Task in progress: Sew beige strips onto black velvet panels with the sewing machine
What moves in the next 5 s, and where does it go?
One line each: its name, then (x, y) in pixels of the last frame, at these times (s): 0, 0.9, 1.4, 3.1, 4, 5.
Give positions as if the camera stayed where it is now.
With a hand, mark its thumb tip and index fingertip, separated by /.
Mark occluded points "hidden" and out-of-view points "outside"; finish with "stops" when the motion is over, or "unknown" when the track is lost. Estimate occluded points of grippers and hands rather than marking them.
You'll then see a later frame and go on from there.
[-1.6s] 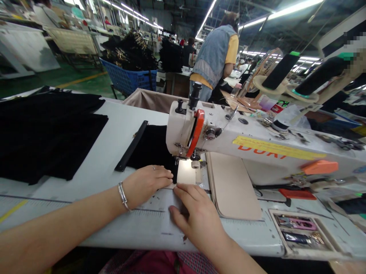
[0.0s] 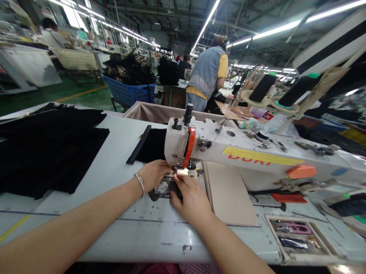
beige panel: (229, 193) (229, 193) (227, 189) (169, 236) (167, 230) (164, 218)
left hand: (167, 171)/(173, 174) (166, 161)/(169, 157) (154, 181)/(158, 173) (167, 197)/(177, 192) (169, 194)/(178, 186) (124, 199)/(115, 208)
right hand: (174, 193)/(174, 178) (199, 204)/(196, 188) (222, 212)/(223, 189) outside/(184, 245) (187, 233)/(182, 219) (175, 199)/(171, 185)

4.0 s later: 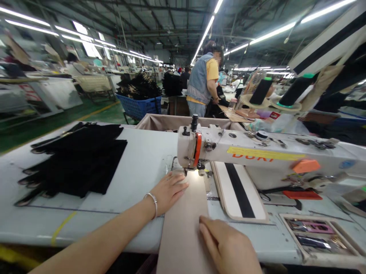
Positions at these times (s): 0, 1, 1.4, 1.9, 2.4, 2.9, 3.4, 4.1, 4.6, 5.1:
beige panel: (184, 227) (179, 218) (183, 226) (202, 235) (202, 232) (201, 234) (200, 236) (200, 229) (200, 234) (199, 223)
black velvet zipper panel: hidden (126, 192) (136, 211) (162, 228) (161, 226) (161, 226) (160, 228) (158, 223) (158, 219) (159, 213)
left hand: (183, 194)/(190, 187) (148, 196)/(140, 204) (162, 168)/(156, 166) (180, 180)/(179, 179) (181, 175)/(181, 176) (181, 192)/(185, 187) (178, 202)/(185, 195) outside (171, 243)/(189, 232) (178, 222)/(192, 209)
right hand: (202, 228)/(196, 216) (189, 199)/(184, 186) (189, 197)/(185, 184) (191, 194)/(187, 181) (187, 195)/(187, 179) (187, 196)/(186, 181) (188, 206)/(187, 190) outside outside unknown

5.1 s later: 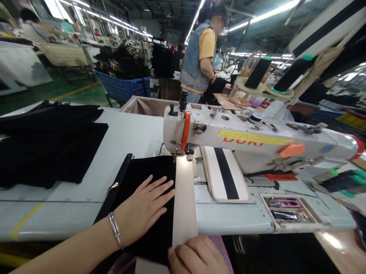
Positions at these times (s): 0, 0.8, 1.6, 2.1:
beige panel: (185, 207) (183, 182) (184, 165) (182, 160)
black velvet zipper panel: (143, 199) (147, 171) (150, 148) (149, 138)
left hand: (164, 207)/(179, 193) (167, 202)/(176, 196) (166, 177)/(174, 178) (167, 162)/(173, 165)

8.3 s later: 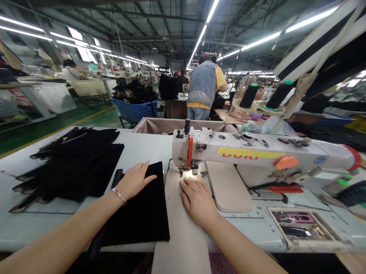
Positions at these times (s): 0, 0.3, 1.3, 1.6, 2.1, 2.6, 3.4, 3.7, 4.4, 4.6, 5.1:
beige panel with striped face: (183, 225) (187, 229) (194, 229) (194, 230) (195, 229) (193, 216) (194, 225) (193, 216) (190, 193) (190, 188) (190, 179)
black velvet zipper panel: (140, 209) (146, 222) (160, 216) (160, 216) (161, 214) (158, 209) (159, 216) (160, 205) (159, 180) (161, 175) (161, 163)
left hand: (155, 175)/(152, 165) (164, 174)/(164, 178) (178, 175)/(177, 175) (178, 175)/(177, 175) (175, 190)/(181, 183) (170, 240)/(182, 216) (172, 239)/(191, 224) (173, 227)/(188, 215) (169, 221)/(182, 221) (171, 212)/(182, 212) (173, 191)/(181, 191)
right hand: (183, 193)/(180, 183) (184, 193)/(180, 183) (181, 194)/(181, 178) (181, 194)/(181, 179) (182, 193)/(181, 180) (182, 226)/(180, 208) (191, 262)/(183, 268) (191, 250)/(182, 248) (184, 226)/(179, 214) (185, 218)/(180, 208) (185, 201)/(181, 192)

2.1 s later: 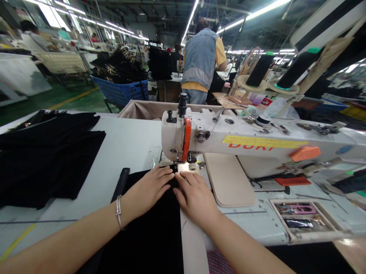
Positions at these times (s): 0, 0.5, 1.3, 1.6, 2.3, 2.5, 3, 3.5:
beige panel with striped face: (192, 232) (189, 218) (192, 230) (190, 219) (186, 190) (185, 183) (186, 173) (184, 166)
black velvet zipper panel: (148, 226) (143, 221) (143, 233) (145, 216) (145, 180) (147, 172) (147, 157) (148, 145)
left hand: (168, 186)/(175, 177) (162, 249)/(177, 219) (164, 249)/(187, 230) (165, 233)/(184, 218) (160, 225)/(177, 224) (163, 213)/(176, 212) (166, 187)/(175, 187) (167, 169)/(174, 172)
right hand: (176, 190)/(175, 175) (177, 231)/(174, 209) outside (188, 268)/(176, 262) (179, 232)/(172, 219) (180, 221)/(174, 210) (180, 199)/(176, 189) (180, 185)/(177, 174)

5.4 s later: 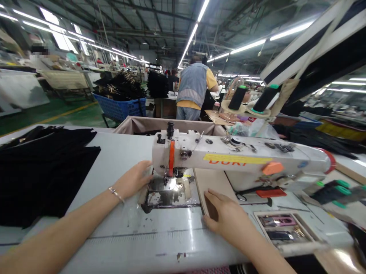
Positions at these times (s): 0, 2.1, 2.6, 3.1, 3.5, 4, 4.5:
beige panel: (216, 194) (163, 240) (160, 231) (158, 229) (163, 249) (168, 247) (177, 248)
black velvet zipper panel: hidden hidden (44, 144) (34, 147) (90, 243) (106, 243) (132, 247)
left hand: (153, 178)/(157, 168) (160, 200)/(170, 195) (47, 151)/(45, 149) (27, 132)/(30, 135) (122, 231)/(124, 234) (131, 178)/(136, 178) (161, 185)/(160, 186)

